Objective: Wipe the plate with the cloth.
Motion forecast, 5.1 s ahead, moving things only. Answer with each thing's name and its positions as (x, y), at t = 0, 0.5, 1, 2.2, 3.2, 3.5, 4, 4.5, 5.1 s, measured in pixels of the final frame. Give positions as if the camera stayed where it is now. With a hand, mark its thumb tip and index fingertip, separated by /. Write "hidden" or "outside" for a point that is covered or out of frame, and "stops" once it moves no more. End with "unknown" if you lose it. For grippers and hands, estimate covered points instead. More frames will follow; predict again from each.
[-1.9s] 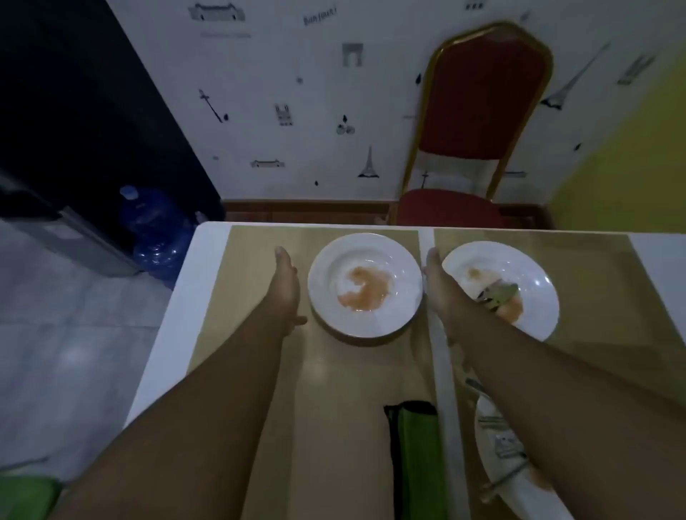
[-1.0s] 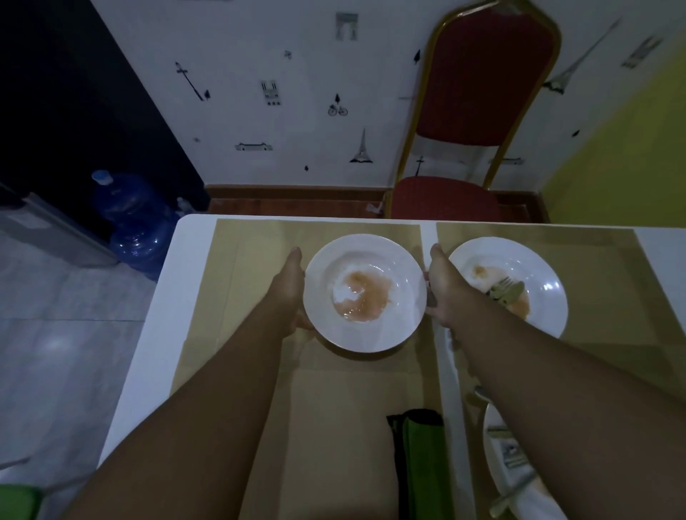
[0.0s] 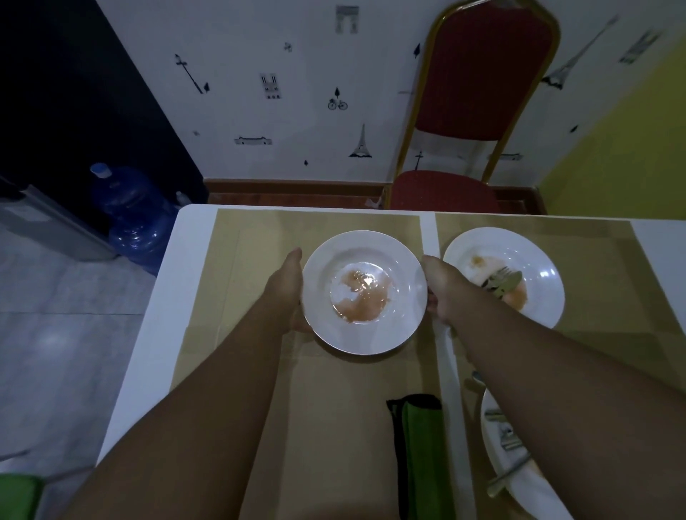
white deep plate: (364, 292) (364, 298) (355, 367) (365, 392) (360, 383) (356, 391) (372, 402) (357, 401) (369, 395)
green cloth with black trim: (421, 458) (421, 458) (421, 458) (325, 401) (334, 430) (383, 387) (327, 410) (376, 387) (353, 393)
left hand: (298, 251)/(314, 273) (302, 299)/(312, 294) (293, 404)/(301, 393) (299, 438)/(309, 427) (296, 435)/(306, 419) (293, 439)/(301, 425) (297, 449)/(311, 433) (287, 446)/(297, 431) (299, 438)/(309, 421)
right hand: (416, 263)/(406, 273) (427, 283)/(419, 278) (443, 326)/(429, 316) (336, 433)/(319, 398) (351, 473)/(324, 420) (402, 427)/(382, 372) (348, 450)/(322, 395) (398, 426)/(376, 370) (376, 437)/(354, 374)

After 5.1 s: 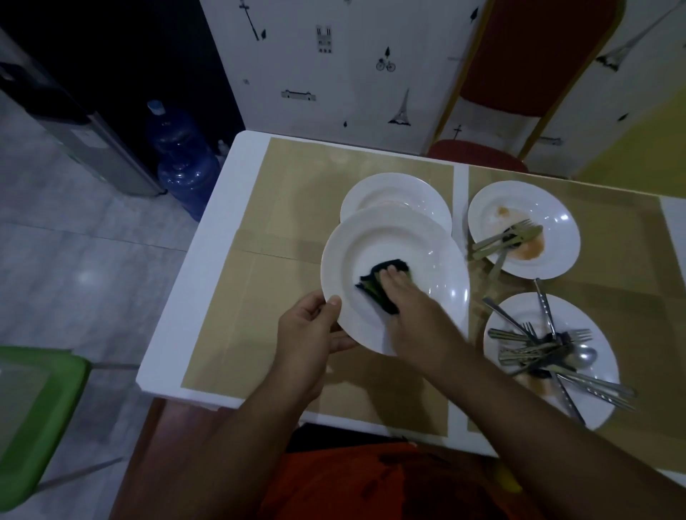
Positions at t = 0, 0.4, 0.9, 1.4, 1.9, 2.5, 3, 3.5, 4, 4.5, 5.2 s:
white deep plate: (394, 281) (388, 285) (384, 273) (378, 267) (399, 262) (382, 257) (387, 252) (366, 247) (377, 301) (372, 299) (383, 315)
green cloth with black trim: (379, 284) (381, 329) (422, 261) (357, 308) (360, 279) (379, 295) (408, 276) (446, 262) (373, 246) (353, 329) (393, 258)
left hand: (335, 299)/(343, 291) (328, 299)/(337, 294) (329, 294)/(337, 287) (320, 286)/(329, 281) (339, 280)/(350, 275) (320, 274)/(331, 270) (351, 308)/(336, 234) (309, 252)/(325, 258) (323, 282)/(339, 276) (307, 294)/(334, 295) (320, 291)/(342, 284)
right hand: (397, 311)/(385, 260) (410, 356)/(377, 310) (434, 296)/(428, 241) (388, 334)/(353, 290) (380, 305)/(357, 260) (397, 327)/(375, 280) (435, 288)/(404, 272) (454, 234)/(457, 199) (384, 262)/(370, 232) (375, 353)/(347, 325) (407, 269)/(396, 239)

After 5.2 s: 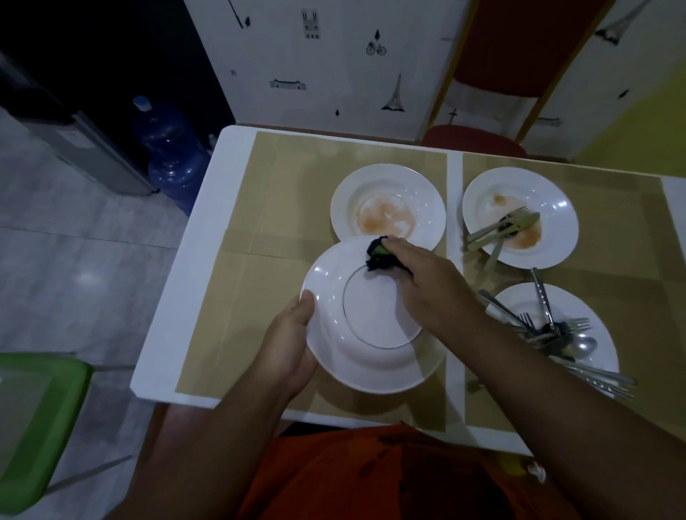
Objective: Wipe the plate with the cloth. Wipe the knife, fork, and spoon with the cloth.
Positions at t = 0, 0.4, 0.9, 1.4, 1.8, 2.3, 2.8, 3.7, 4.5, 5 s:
white deep plate: (375, 314) (379, 308) (371, 309) (322, 298) (256, 249) (252, 301) (248, 311) stops
green cloth with black trim: (383, 255) (339, 326) (381, 254) (347, 341) (360, 312) (336, 326) (329, 334) (418, 324) (603, 377) (572, 347)
metal table knife: (528, 359) (528, 359) (528, 359) (528, 359) (528, 359) (528, 359) (528, 359) (528, 359) (534, 343) (536, 367)
left hand: (309, 292)/(333, 284) (308, 290)/(340, 290) (308, 289)/(332, 281) (260, 286)/(285, 283) (221, 274)/(235, 290) (276, 360)/(268, 342) (269, 382)/(268, 351) (389, 349)/(390, 318) (509, 363)/(495, 364) (530, 379)/(536, 389)
right hand: (398, 267)/(386, 235) (354, 342)/(334, 318) (393, 264)/(385, 233) (382, 350)/(344, 329) (366, 310)/(351, 287) (350, 338)/(337, 311) (354, 351)/(332, 316) (438, 345)/(430, 306) (614, 389)/(608, 354) (586, 385)/(572, 339)

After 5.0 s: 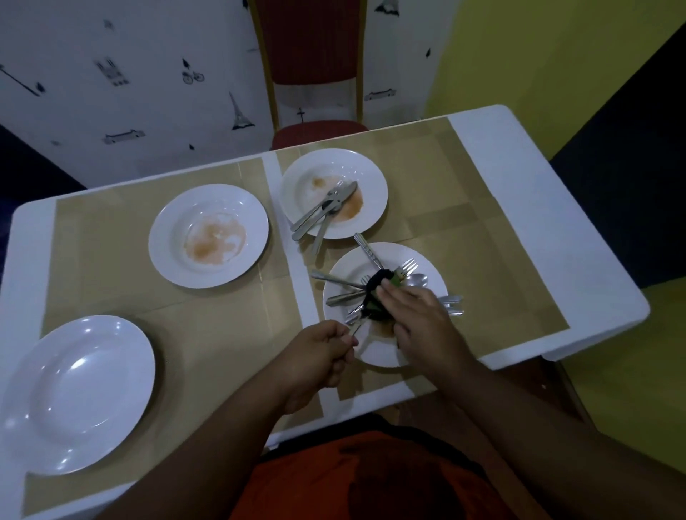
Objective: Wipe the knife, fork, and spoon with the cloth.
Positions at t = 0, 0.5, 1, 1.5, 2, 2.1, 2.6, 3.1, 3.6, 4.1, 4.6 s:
green cloth with black trim: (381, 293) (398, 277) (364, 293) (366, 293) (367, 291) (359, 298) (265, 325) (231, 354) (234, 361) (241, 361) (363, 316)
metal table knife: (358, 324) (347, 318) (348, 323) (348, 324) (352, 316) (346, 325) (240, 334) (202, 359) (195, 363) stops
left hand: (350, 338)/(356, 345) (320, 339)/(336, 348) (335, 331)/(346, 337) (347, 334)/(351, 332) (337, 322)/(352, 328) (338, 328)/(351, 331) (244, 376)/(247, 370) (200, 396)/(195, 383) (204, 416)/(202, 384) (217, 407)/(206, 367) (336, 366)/(337, 330)
right hand: (400, 321)/(379, 286) (416, 289)/(399, 259) (381, 315)/(362, 284) (387, 313)/(365, 279) (389, 304)/(370, 272) (380, 319)/(361, 291) (290, 333)/(267, 303) (251, 367)/(231, 338) (247, 385)/(235, 356) (267, 375)/(241, 351) (391, 341)/(369, 302)

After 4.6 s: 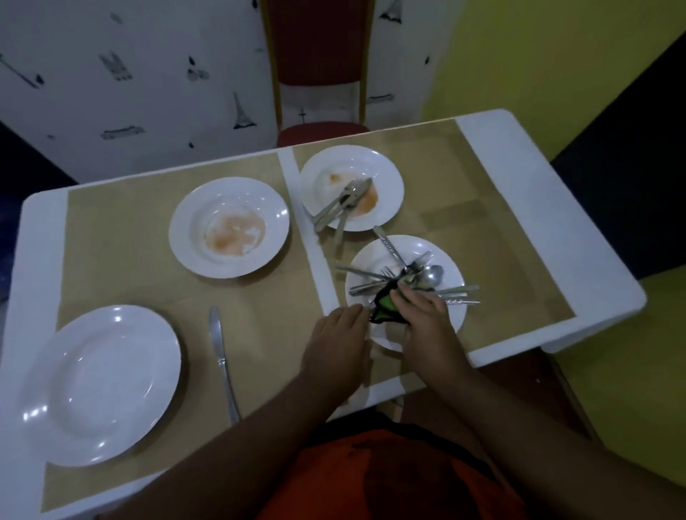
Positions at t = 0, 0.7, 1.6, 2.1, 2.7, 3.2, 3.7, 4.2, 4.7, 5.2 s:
green cloth with black trim: (389, 303) (430, 294) (411, 281) (419, 275) (386, 293) (406, 275) (411, 270) (283, 321) (283, 337) (295, 325)
metal fork: (415, 266) (402, 279) (385, 323) (384, 316) (367, 313) (378, 305) (369, 294) (262, 345) (256, 331) (256, 331)
left hand: (364, 352)/(364, 317) (383, 294)/(382, 300) (384, 321)/(390, 323) (371, 320)/(388, 334) (365, 314)/(382, 326) (363, 311)/(377, 327) (354, 315)/(368, 323) (263, 364)/(267, 362) (274, 388)/(256, 343) (277, 363)/(263, 319)
right hand: (417, 327)/(395, 289) (455, 316)/(438, 282) (438, 301)/(413, 268) (434, 296)/(422, 253) (418, 311)/(389, 277) (431, 293)/(416, 251) (434, 289)/(421, 251) (310, 328)/(287, 297) (308, 359)/(287, 312) (320, 344)/(302, 310)

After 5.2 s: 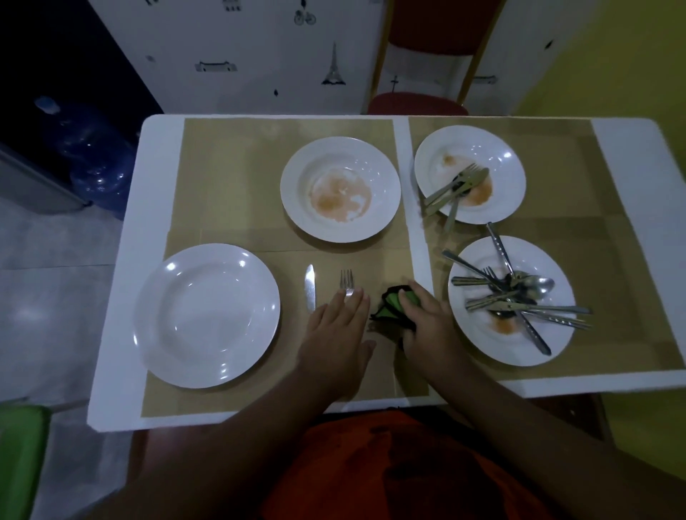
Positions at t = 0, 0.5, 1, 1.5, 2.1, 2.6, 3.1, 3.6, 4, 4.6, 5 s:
green cloth with black trim: (393, 306) (500, 308) (542, 308) (527, 311) (514, 295) (500, 307) (546, 309) (504, 311) (539, 292) (484, 287) (435, 308)
metal spoon: (512, 284) (512, 284) (517, 289) (504, 320) (489, 318) (505, 288) (510, 318) (521, 291) (508, 314) (432, 282) (389, 312)
left hand: (375, 340)/(366, 292) (469, 328)/(464, 300) (483, 302)/(471, 300) (496, 323)/(501, 328) (478, 327)/(485, 333) (480, 339)/(487, 333) (473, 351)/(496, 349) (488, 324)/(502, 333) (484, 327)/(498, 342) (409, 320)/(425, 327) (387, 334)/(387, 336)
right hand: (417, 332)/(404, 293) (516, 331)/(513, 295) (551, 329)/(552, 296) (537, 327)/(528, 288) (529, 321)/(514, 282) (518, 335)/(496, 293) (564, 307)/(559, 271) (520, 344)/(506, 295) (569, 313)/(553, 273) (500, 292)/(487, 254) (447, 310)/(431, 276)

